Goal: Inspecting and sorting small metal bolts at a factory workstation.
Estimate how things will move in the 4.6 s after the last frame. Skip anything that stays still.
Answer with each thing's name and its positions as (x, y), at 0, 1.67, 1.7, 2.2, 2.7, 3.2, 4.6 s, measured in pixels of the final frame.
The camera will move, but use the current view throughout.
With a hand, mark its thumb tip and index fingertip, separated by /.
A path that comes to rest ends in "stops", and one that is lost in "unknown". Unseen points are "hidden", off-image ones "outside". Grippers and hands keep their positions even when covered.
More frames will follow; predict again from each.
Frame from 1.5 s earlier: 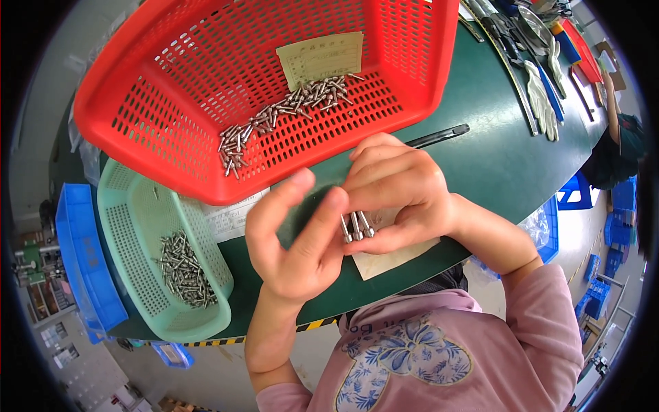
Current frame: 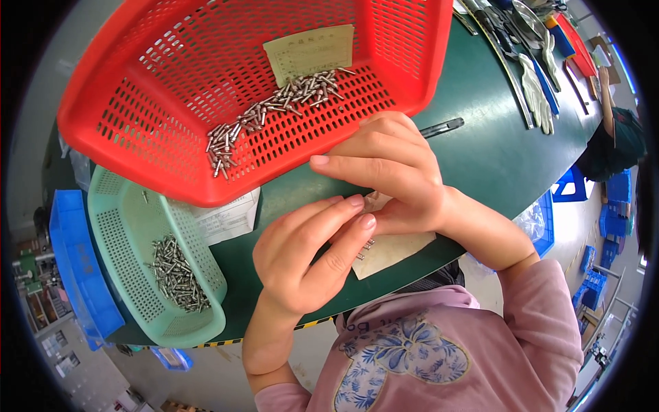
first bunch of three steel bolts: (366, 248) hidden hidden (347, 224) (168, 293) hidden hidden
left hand: (356, 224)/(372, 211) (327, 212)/(341, 208) (327, 212)/(340, 207) (333, 215)/(335, 201) (170, 293)/(158, 279) (332, 187)/(327, 180) (347, 237)/(328, 202)
right hand: (348, 218)/(319, 162) (353, 245)/(350, 253) (350, 245)/(349, 252) (351, 241)/(353, 248) (338, 193)/(338, 207) (257, 127)/(282, 112) (351, 231)/(357, 234)

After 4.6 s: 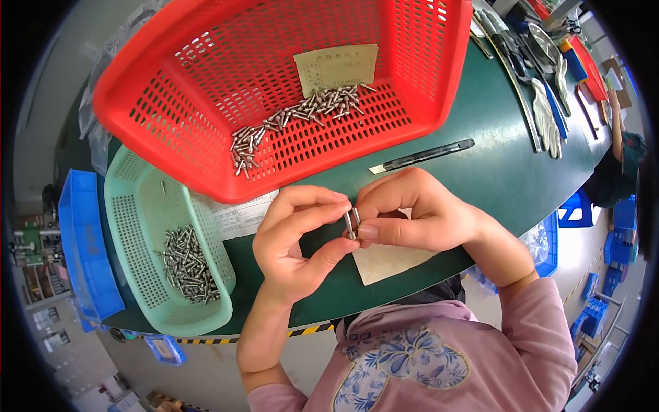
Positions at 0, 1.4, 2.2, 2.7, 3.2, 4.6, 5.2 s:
pair of steel bolts: (352, 222) (336, 221) (341, 234) (343, 232) (345, 232) (352, 228) (352, 234)
left hand: (357, 241)/(343, 207) (345, 228)/(322, 203) (347, 236)/(325, 217) (358, 243)/(327, 217) (355, 238)/(328, 215) (342, 237)/(345, 214) (341, 235)/(342, 214)
right hand: (362, 236)/(367, 239) (355, 219)/(343, 243) (360, 240)/(353, 251) (361, 228)/(351, 254) (361, 234)/(351, 251) (362, 244)/(346, 236) (360, 249)/(357, 242)

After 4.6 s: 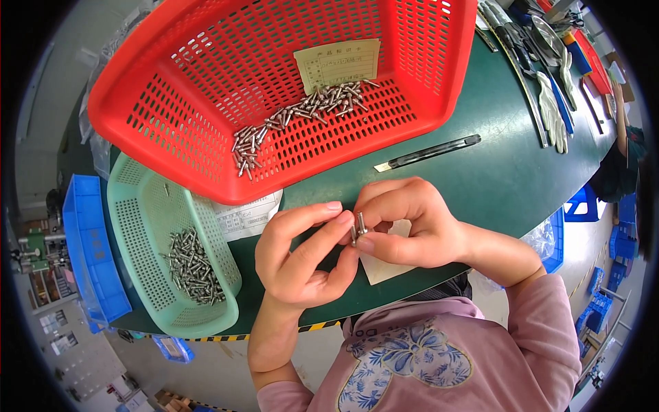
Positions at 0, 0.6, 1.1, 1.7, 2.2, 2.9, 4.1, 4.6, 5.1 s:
pair of steel bolts: (357, 229) (358, 235) (359, 235) (358, 230) (364, 241) (368, 243) hidden hidden hidden
right hand: (367, 244)/(351, 237) (366, 250)/(362, 243) (367, 250)/(359, 241) (366, 231)/(359, 217) (370, 216)/(362, 207) (373, 221)/(365, 208) (293, 122)/(284, 113) (298, 125)/(299, 119) (311, 137)/(319, 129)

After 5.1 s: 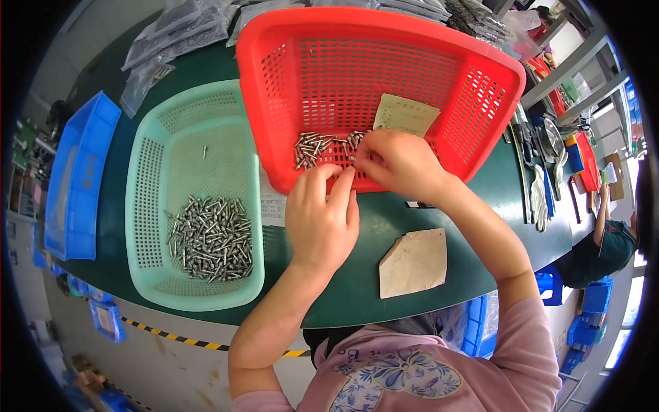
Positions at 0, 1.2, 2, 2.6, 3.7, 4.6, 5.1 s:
second bunch of three steel bolts: hidden (348, 181) (381, 227) (386, 232) (392, 242) (397, 245) (396, 266)
left hand: (347, 196)/(346, 174) (354, 188)/(351, 186) (365, 219)/(378, 216) (368, 227)/(382, 223) (376, 233)/(390, 241) (370, 239)/(378, 225) (393, 261)/(407, 247)
right hand: (362, 162)/(369, 158) (362, 170)/(365, 163) (387, 234)/(382, 209) (387, 240)/(391, 213) (381, 250)/(386, 217) (387, 256)/(393, 224) (383, 279)/(382, 245)

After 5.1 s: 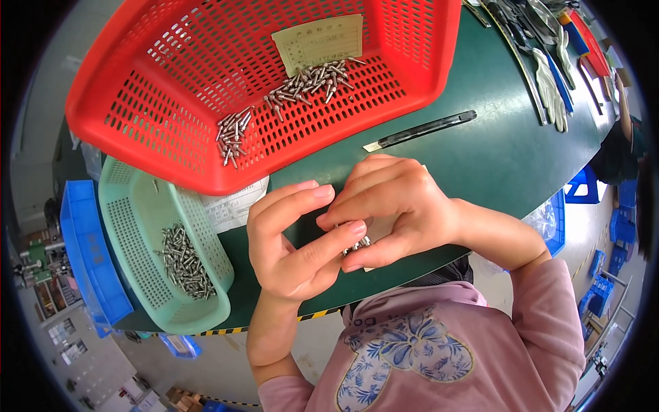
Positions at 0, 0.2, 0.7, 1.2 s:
second bunch of three steel bolts: (357, 244) (357, 243) (357, 242) (355, 222)
left hand: (356, 235)/(359, 222) (355, 233)/(361, 221) (351, 229)/(361, 221) (337, 228)/(338, 189)
right hand: (349, 260)/(332, 224) (350, 260)/(331, 223) (348, 258)/(332, 222) (344, 224)/(332, 197)

